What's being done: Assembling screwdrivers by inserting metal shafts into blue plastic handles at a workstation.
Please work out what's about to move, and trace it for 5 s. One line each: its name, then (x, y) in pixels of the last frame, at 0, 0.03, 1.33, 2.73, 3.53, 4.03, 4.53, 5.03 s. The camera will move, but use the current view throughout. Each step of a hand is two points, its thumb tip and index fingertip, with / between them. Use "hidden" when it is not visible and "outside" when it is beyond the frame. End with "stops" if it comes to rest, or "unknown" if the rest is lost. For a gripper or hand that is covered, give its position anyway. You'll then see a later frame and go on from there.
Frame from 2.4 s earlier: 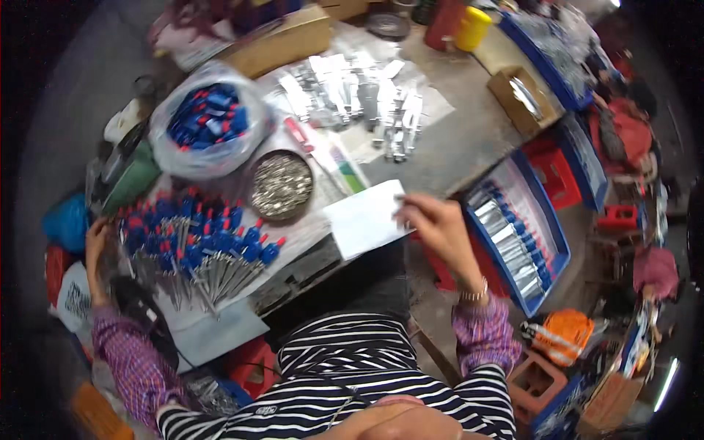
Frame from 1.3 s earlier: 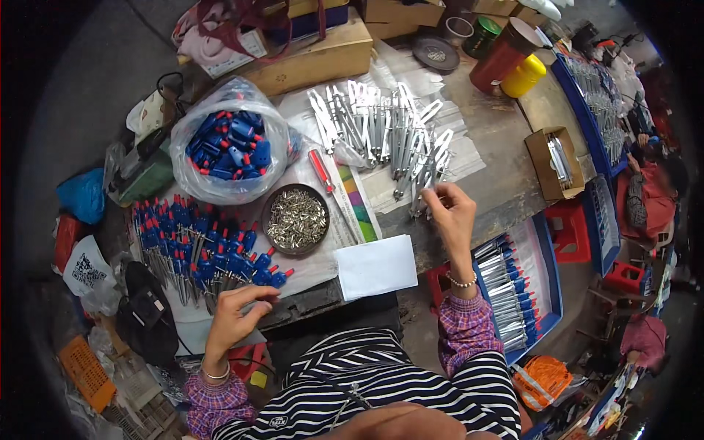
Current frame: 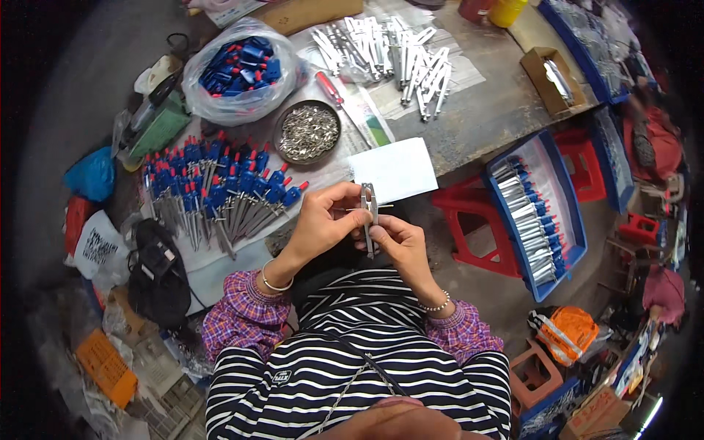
left hand: (365, 216)/(367, 198) (364, 215)/(366, 197) (363, 208)/(362, 188) (369, 198)/(368, 202) (370, 198)/(365, 205) (373, 203)/(372, 201) (374, 210)/(375, 206) (378, 213)/(381, 204)
right hand: (370, 233)/(361, 220) (369, 234)/(360, 219) (364, 234)/(357, 224) (371, 234)/(365, 227) (370, 237)/(364, 228) (374, 237)/(367, 229) stops

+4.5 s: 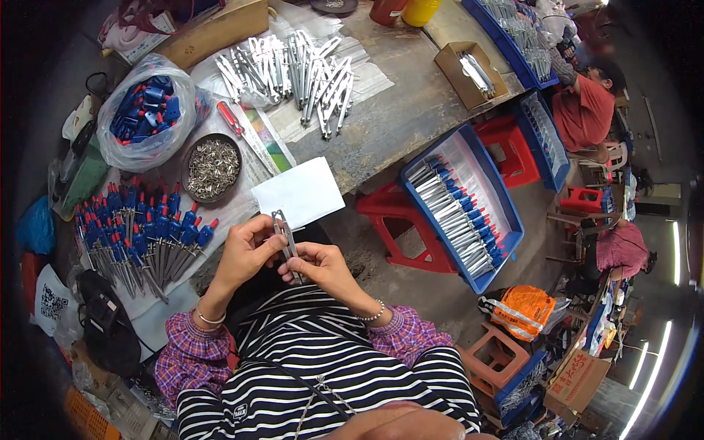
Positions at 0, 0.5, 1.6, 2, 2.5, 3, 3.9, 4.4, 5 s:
metal compass legs with cross screw: (287, 240) (292, 240) (299, 239) (296, 240) (299, 241) (297, 245) (301, 254) stops

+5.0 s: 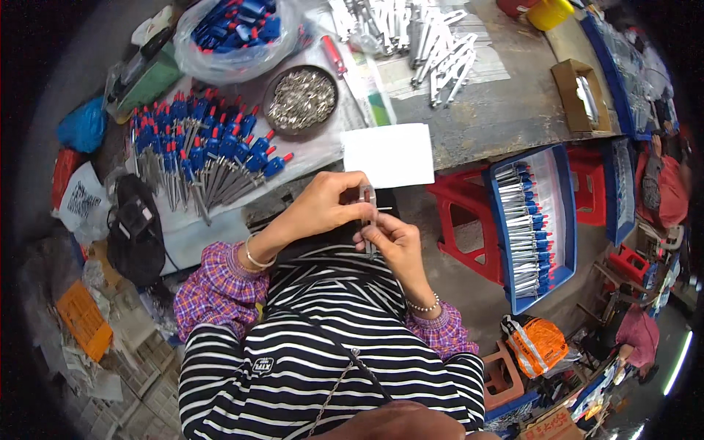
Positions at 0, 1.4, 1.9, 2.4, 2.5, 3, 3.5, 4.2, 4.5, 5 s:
metal compass legs with cross screw: (368, 217) (396, 207) (395, 209) (390, 202) (389, 201) (384, 197) (378, 194) (380, 198) (379, 198) (385, 204)
red-handled screwdriver: (342, 74) (344, 76) (352, 72) (364, 132) (365, 141) (353, 143) (351, 144) (357, 148) (372, 189) (377, 113)
left hand: (370, 212)/(365, 207) (338, 72)/(352, 71) (338, 69)/(355, 70) (365, 149)/(374, 143) (365, 148)/(373, 145) (365, 158)/(370, 148) (363, 157)/(369, 148) (366, 162)/(374, 150) (370, 188)/(385, 180) (356, 106)/(377, 104)
right hand: (367, 229)/(358, 220) (395, 213)/(386, 216) (395, 214)/(385, 217) (389, 208)/(382, 212) (388, 208)/(381, 212) (384, 204)/(376, 206) (379, 201)/(377, 205) (381, 207)/(387, 206) (380, 210)/(383, 206) (385, 213)/(382, 217)

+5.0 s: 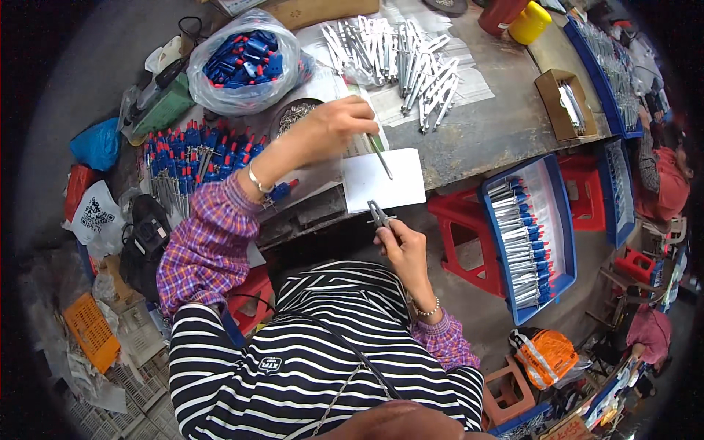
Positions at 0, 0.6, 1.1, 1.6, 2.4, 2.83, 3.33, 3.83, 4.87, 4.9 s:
metal compass legs with cross screw: (382, 222) (394, 237) (391, 232) (386, 233) (360, 243) (363, 244) (358, 248) (357, 249) (361, 253) (361, 252)
red-handled screwdriver: (370, 137) (358, 115) (345, 114) stops
blue plastic handle with red tip: hidden hidden hidden hidden (330, 209) (341, 216) (337, 223) (341, 235) stops
left hand: (351, 132)/(369, 130) (354, 112)/(357, 112) (284, 70)/(276, 60) (295, 63)/(289, 51) (322, 208)/(335, 201) (336, 208)/(346, 207) (333, 214)/(342, 214) (339, 229)/(349, 225) (340, 247)/(350, 230) (340, 249)/(350, 231)
right hand: (382, 230)/(380, 234) (398, 230)/(383, 228) (386, 234)/(384, 240) (385, 235)/(383, 243) (363, 247)/(361, 254) (364, 253)/(362, 258) (360, 256)/(356, 260) (358, 255)/(354, 257) (362, 255)/(359, 263) (363, 255)/(359, 263)

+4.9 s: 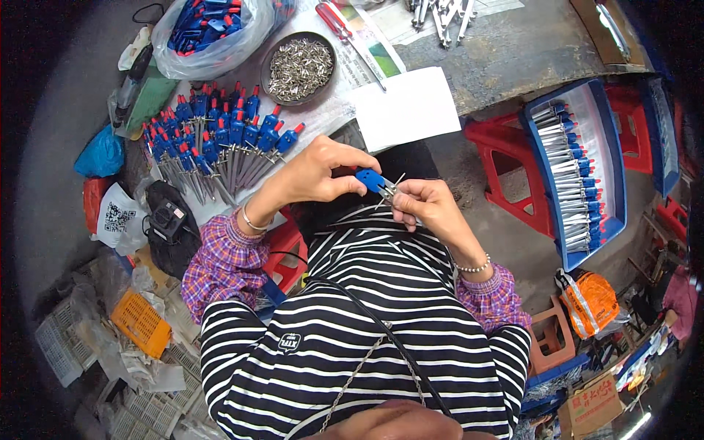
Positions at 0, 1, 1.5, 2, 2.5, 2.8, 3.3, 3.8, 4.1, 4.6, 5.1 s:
metal compass legs with cross screw: (392, 194) (391, 189) (389, 192) (387, 191) (389, 193) (388, 191) (400, 187) (401, 183) (403, 183) (403, 175) (395, 176)
blue plastic handle with red tip: (371, 179) (372, 178) (369, 180) (367, 179) (368, 180) (367, 179) (383, 171) (385, 167) (388, 167) (389, 156) (380, 154)
left hand: (365, 193)/(374, 171) (366, 190)/(373, 168) (364, 190)/(370, 170) (363, 192)/(369, 169) (362, 193)/(372, 170) (361, 190)/(370, 168) (326, 130)/(335, 101) (300, 72)/(298, 64) (296, 65)/(296, 60) (316, 92)/(322, 79) (366, 167)/(362, 148)
right hand: (394, 197)/(391, 206) (393, 194)/(388, 201) (389, 197)/(386, 206) (389, 198)/(385, 206) (390, 199)/(387, 205) (390, 198)/(384, 204) (399, 194)/(395, 200) (400, 189)/(401, 197) (403, 189)/(404, 197) (402, 181)/(398, 185) (394, 181)/(389, 183)

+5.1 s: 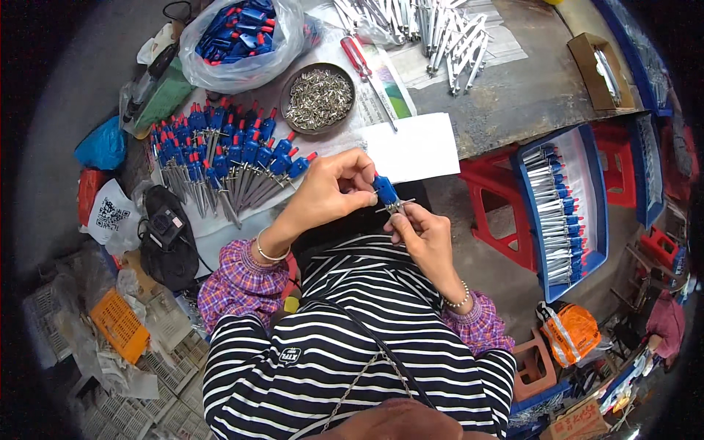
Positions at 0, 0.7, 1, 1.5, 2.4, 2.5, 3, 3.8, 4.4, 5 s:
left hand: (372, 201)/(370, 183) (369, 200)/(370, 178) (373, 206)/(379, 173) (377, 203)/(381, 180) (305, 106)/(305, 98) (305, 106)/(305, 100) (323, 128)/(326, 119) (372, 189)/(372, 182) (371, 187)/(373, 172) (377, 191)/(379, 174)
right hand: (396, 216)/(390, 218) (396, 222)/(399, 209) (396, 226)/(392, 226) (395, 226)/(390, 236) (396, 222)/(388, 227) (395, 222)/(387, 226) (394, 217)/(386, 219) (387, 222)/(383, 220) (389, 223)/(385, 223) (390, 225)/(386, 229)

